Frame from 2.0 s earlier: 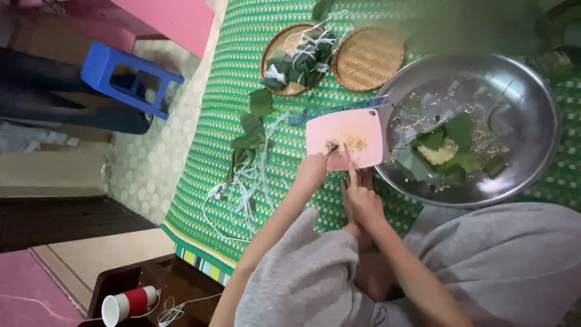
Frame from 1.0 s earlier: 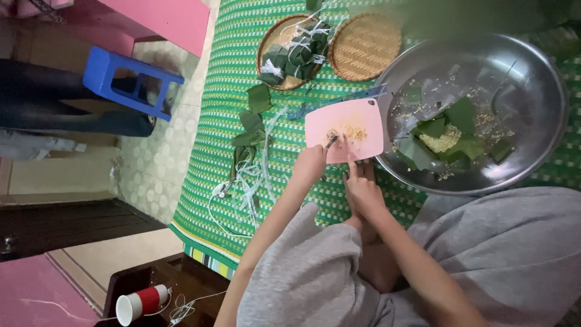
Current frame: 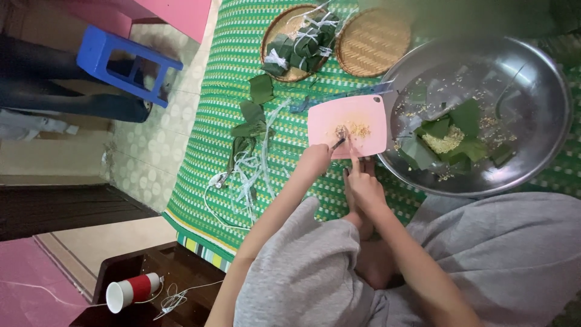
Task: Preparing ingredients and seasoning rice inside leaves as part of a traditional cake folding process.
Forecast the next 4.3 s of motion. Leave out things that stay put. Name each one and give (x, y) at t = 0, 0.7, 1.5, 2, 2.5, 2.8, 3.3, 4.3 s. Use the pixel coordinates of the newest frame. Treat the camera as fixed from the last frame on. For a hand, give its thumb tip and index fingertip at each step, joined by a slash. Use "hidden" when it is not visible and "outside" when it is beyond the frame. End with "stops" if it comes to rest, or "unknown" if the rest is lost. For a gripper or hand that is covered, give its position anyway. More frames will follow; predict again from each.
blue-handled knife: (352, 149) (350, 152) (350, 152) (359, 153) (351, 141) (358, 151) (369, 140) (367, 147)
slim metal utensil with dark tip: (336, 145) (332, 142) (328, 140) (325, 136) (315, 138) (328, 135) (329, 136) (338, 145)
left hand: (331, 149)/(325, 157) (327, 148)/(322, 156) (322, 148)/(316, 155) (320, 143)/(313, 152) (312, 143)/(306, 152) (323, 138)/(319, 148) (324, 142)/(321, 150) (333, 152)/(331, 161)
right hand: (350, 174)/(356, 157) (352, 183)/(352, 155) (348, 182)/(351, 151) (360, 175)/(359, 153) (347, 167)/(352, 149) (360, 173)/(357, 149) (379, 162)/(369, 142) (373, 164)/(375, 158)

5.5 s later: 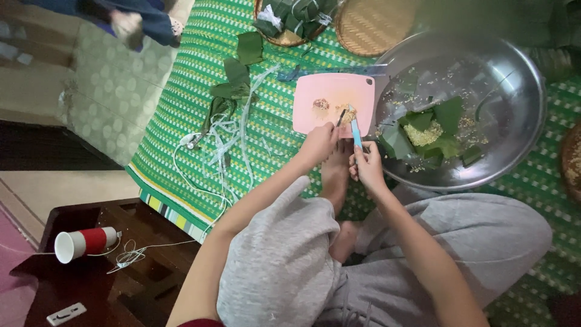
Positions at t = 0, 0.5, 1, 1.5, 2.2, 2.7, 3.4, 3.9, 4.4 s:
blue-handled knife: (356, 132) (364, 130) (435, 142) (438, 154) (455, 135) (452, 140) (444, 145) (448, 146) (450, 143)
slim metal utensil with dark tip: (340, 120) (332, 113) (331, 111) (376, 129) (401, 108) (407, 123) (415, 145) (412, 143) (409, 142)
left hand: (339, 130)/(333, 136) (332, 122)/(326, 128) (331, 121)/(327, 126) (371, 135)/(365, 135) (394, 120)/(384, 121) (397, 159)/(392, 159) (400, 154)/(399, 152) (392, 148)/(397, 141) (402, 146)/(402, 154)
right hand: (359, 146)/(359, 146) (368, 146)/(369, 146) (437, 165)/(436, 164) (437, 168)/(440, 169) (470, 135)/(469, 134) (462, 145)/(462, 138) (450, 148)/(450, 144) (456, 147)/(458, 145) (462, 150)/(462, 144)

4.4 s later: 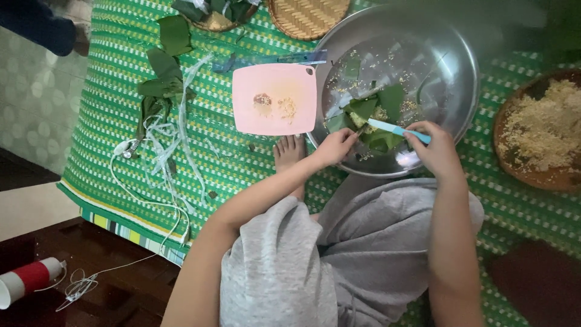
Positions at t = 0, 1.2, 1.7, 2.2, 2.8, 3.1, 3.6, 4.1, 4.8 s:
blue-handled knife: (398, 131) (403, 129) (405, 128) (411, 129) (409, 129) (398, 120) (299, 145) (287, 140) (287, 132)
slim metal utensil with dark tip: (360, 131) (357, 131) (359, 131) (349, 131) (312, 116) (254, 107) (197, 103) (186, 109) (204, 112)
left hand: (354, 136)/(354, 143) (349, 137)/(348, 137) (348, 139)/(346, 140) (340, 141)/(341, 136) (300, 129)/(303, 121) (247, 123)/(249, 119) (200, 116)/(206, 116) (204, 109)/(204, 115) (229, 119)/(218, 122)
right hand: (409, 137)/(408, 131) (412, 136)/(412, 131) (414, 134)/(414, 130) (421, 136)/(424, 128) (425, 133)/(427, 131) (407, 133)/(410, 129) (310, 156)/(310, 148) (297, 151)/(294, 140) (295, 142)/(297, 132)

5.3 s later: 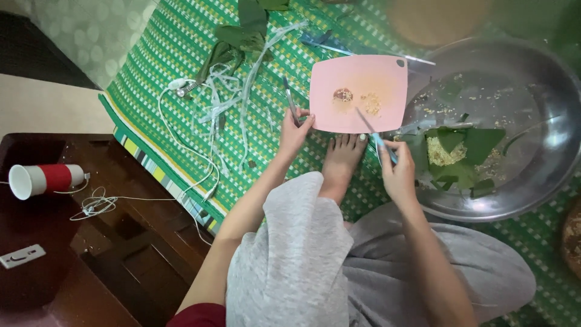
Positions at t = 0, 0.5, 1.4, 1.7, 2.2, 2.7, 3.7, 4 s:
pink cutting board: (359, 94) (367, 98) (403, 161) (409, 146) (417, 148) (412, 147) stops
blue-handled knife: (375, 135) (398, 149) (496, 164) (495, 171) (436, 188) (467, 178) (453, 174) (444, 174)
slim metal utensil with dark tip: (290, 101) (298, 106) (347, 128) (351, 126) (358, 138) stops
left hand: (312, 116)/(300, 115) (320, 123)/(307, 120) (357, 157)/(343, 148) (361, 150)/(349, 146) (374, 160)/(364, 154) (369, 161)/(357, 159) (369, 161)/(356, 162) (369, 164)/(353, 163)
right hand: (382, 149)/(385, 146) (406, 163)/(405, 158) (505, 176)/(504, 173) (500, 186)/(499, 181) (445, 206)/(447, 199) (471, 191)/(471, 187) (462, 189)/(460, 186) (452, 190)/(453, 188)

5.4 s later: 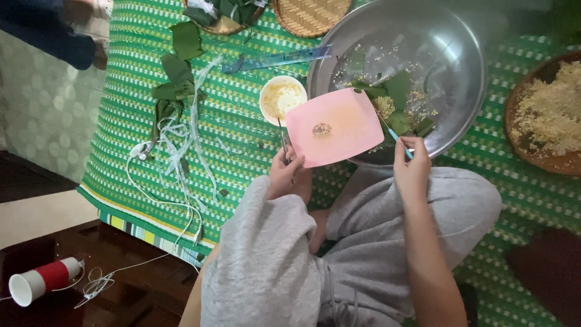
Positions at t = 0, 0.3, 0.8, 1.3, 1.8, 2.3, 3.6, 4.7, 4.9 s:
blue-handled knife: (393, 134) (366, 158) (376, 151) (382, 145) (385, 141) (393, 133) (367, 159) (381, 135) (396, 131)
right hand: (399, 141)/(401, 140) (375, 165)/(376, 163) (383, 157)/(384, 156) (392, 152)/(393, 151) (395, 151)/(396, 148) (402, 146)/(400, 140) (373, 171)/(375, 163) (382, 146)/(385, 140) (395, 141)/(400, 137)

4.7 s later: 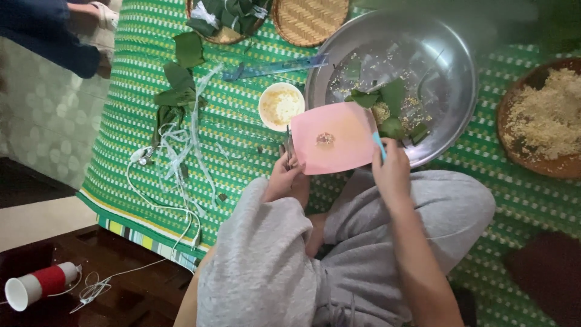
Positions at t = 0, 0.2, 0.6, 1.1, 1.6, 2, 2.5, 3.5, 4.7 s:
pink cutting board: (335, 138) (333, 137) (296, 123) (279, 104) stops
blue-handled knife: (377, 138) (391, 134) (385, 134) (380, 137) (389, 135) (390, 139) (395, 141) (363, 157) (268, 125)
slim metal utensil with dark tip: (289, 145) (285, 141) (238, 130) (230, 130) (212, 121) (360, 131) (363, 119) (292, 136) hidden
left hand: (304, 163)/(289, 165) (300, 159)/(286, 162) (258, 145)/(245, 151) (246, 134)/(237, 139) (236, 127)/(225, 131) (342, 141)/(341, 140) (347, 129)/(346, 128) (272, 156)/(281, 142) (233, 129)/(225, 134)
right hand: (378, 148)/(381, 143) (390, 144)/(394, 140) (386, 146)/(390, 142) (383, 149)/(387, 145) (393, 145)/(396, 141) (396, 150)/(397, 147) (401, 149)/(401, 148) (363, 171)/(368, 159) (277, 146)/(264, 125)

